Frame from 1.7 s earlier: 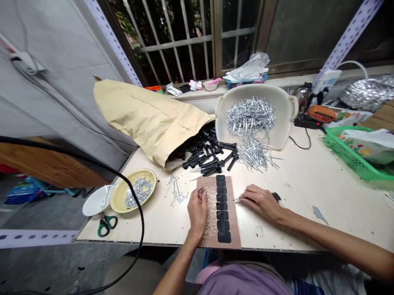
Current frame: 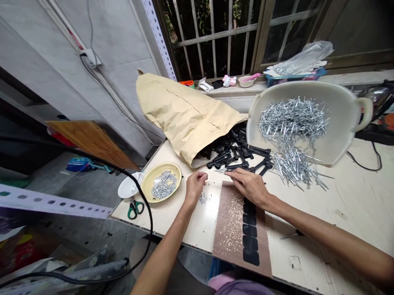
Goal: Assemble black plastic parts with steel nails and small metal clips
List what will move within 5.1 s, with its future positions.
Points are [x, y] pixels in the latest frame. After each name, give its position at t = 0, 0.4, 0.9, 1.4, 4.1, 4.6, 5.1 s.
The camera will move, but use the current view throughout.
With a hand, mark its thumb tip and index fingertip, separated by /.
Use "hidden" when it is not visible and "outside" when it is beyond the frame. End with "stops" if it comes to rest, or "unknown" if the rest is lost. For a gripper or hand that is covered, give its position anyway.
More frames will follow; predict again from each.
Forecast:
black plastic part with steel nail: [239, 175] [244, 184] [254, 189] [255, 189] hidden hidden [239, 232]
left hand: [208, 175]/[208, 177] [220, 178]/[219, 178] [229, 185]/[227, 182] [231, 185]/[229, 183] unknown
right hand: [234, 178]/[225, 173] [232, 184]/[224, 178] [239, 188]/[236, 186] [240, 187]/[239, 187] unknown

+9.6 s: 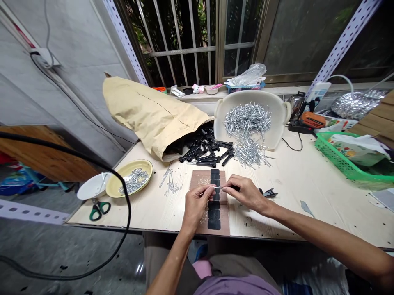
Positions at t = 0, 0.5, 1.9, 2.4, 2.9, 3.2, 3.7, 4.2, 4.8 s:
black plastic part with steel nail: [237, 188] [234, 190] [233, 189] [234, 190] [232, 189] [228, 187] [231, 188] stops
left hand: [214, 188]/[216, 187] [214, 195]/[221, 191] [206, 180]/[208, 185] stops
right hand: [224, 189]/[222, 191] [224, 192]/[222, 195] [217, 188]/[208, 182] [217, 188]/[215, 186] stops

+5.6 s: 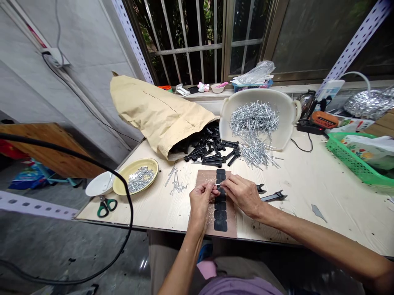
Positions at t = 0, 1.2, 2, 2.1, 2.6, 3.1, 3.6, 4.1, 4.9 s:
left hand: [215, 182]/[215, 184] [217, 186]/[217, 187] [217, 185]/[215, 184] [214, 184]/[213, 183] [214, 185]/[212, 182] [214, 187]/[212, 184] [215, 188]/[215, 188] [216, 188]/[215, 192] [216, 187]/[218, 192]

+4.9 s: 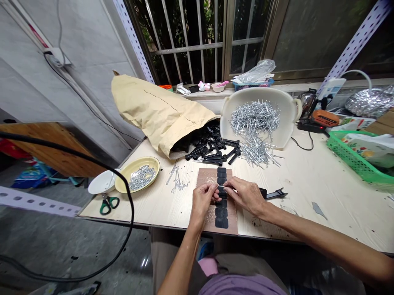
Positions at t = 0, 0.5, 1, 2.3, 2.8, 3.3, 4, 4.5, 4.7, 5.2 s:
black plastic part with steel nail: [241, 191] [242, 190] [243, 189] [234, 193] [229, 190] [230, 190] [234, 192] [233, 191] [229, 191] [226, 189]
left hand: [217, 184]/[219, 190] [218, 184]/[218, 190] [216, 183]/[215, 190] [187, 182]/[186, 185] [201, 182]/[200, 183] [204, 183]/[202, 184] [207, 185]/[208, 182] stops
right hand: [227, 188]/[225, 187] [226, 188]/[225, 190] [227, 188]/[226, 191] [218, 192]/[213, 188] [213, 187]/[206, 184] [214, 188]/[208, 185] [217, 189]/[215, 187] [216, 189]/[215, 188] [215, 188]/[214, 190] [212, 188]/[214, 189]

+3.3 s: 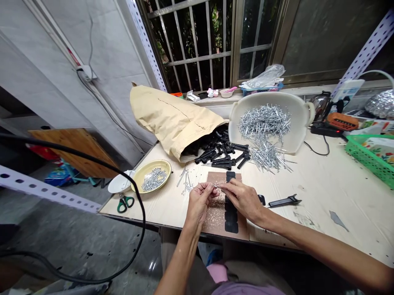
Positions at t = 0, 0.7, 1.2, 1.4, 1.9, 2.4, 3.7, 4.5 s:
black plastic part with steel nail: [241, 193] [244, 195] [244, 195] [240, 195] [236, 192] [244, 190] [256, 173] [257, 181]
left hand: [214, 185]/[213, 186] [217, 187]/[218, 185] [217, 187]/[218, 185] [217, 186]/[218, 185] [218, 185]/[218, 185] [217, 183]/[220, 181] [214, 188]/[213, 184] [214, 188]/[212, 184]
right hand: [224, 190]/[218, 187] [227, 191]/[225, 190] [227, 191]/[225, 191] [226, 191]/[224, 193] [223, 191]/[224, 191] [233, 187]/[231, 188] [240, 182]/[241, 187] [242, 188]/[241, 192]

